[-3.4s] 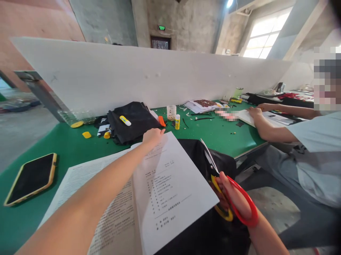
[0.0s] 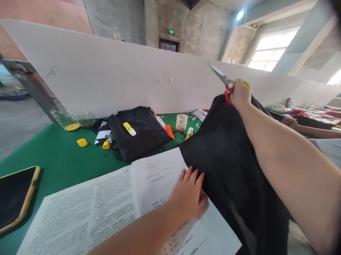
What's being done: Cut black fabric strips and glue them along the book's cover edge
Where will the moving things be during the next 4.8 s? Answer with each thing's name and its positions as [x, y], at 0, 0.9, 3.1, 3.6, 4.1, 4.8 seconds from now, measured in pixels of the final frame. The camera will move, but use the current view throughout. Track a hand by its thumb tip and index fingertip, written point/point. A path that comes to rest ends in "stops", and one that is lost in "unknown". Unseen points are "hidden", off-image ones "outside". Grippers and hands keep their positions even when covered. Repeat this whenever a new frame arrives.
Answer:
red and yellow scissors: [228, 83] hidden outside outside [333, 245] [222, 160]
large black fabric sheet: [237, 170] hidden [260, 220] [260, 220] [260, 220] [250, 213]
left hand: [207, 196]/[205, 173] [209, 194]/[205, 176] [237, 221]/[236, 220] [228, 214]/[234, 223] [230, 217]/[234, 223] [229, 213]/[236, 207]

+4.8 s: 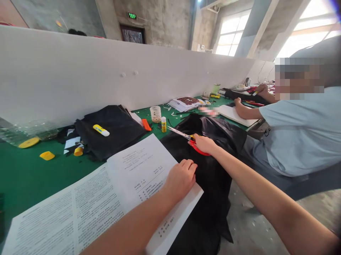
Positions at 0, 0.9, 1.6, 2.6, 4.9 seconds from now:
red and yellow scissors: [191, 139] [194, 131] [209, 151] [186, 117] hidden
large black fabric sheet: [210, 170] [211, 172] [212, 180] [206, 163] [206, 174]
left hand: [193, 174]/[198, 168] [191, 173]/[193, 173] [190, 171]/[195, 165] [190, 172]/[193, 169] [193, 168]/[196, 161]
right hand: [190, 141]/[195, 140] [192, 134]/[196, 137] [204, 156]/[210, 156] [182, 119]/[188, 117] unknown

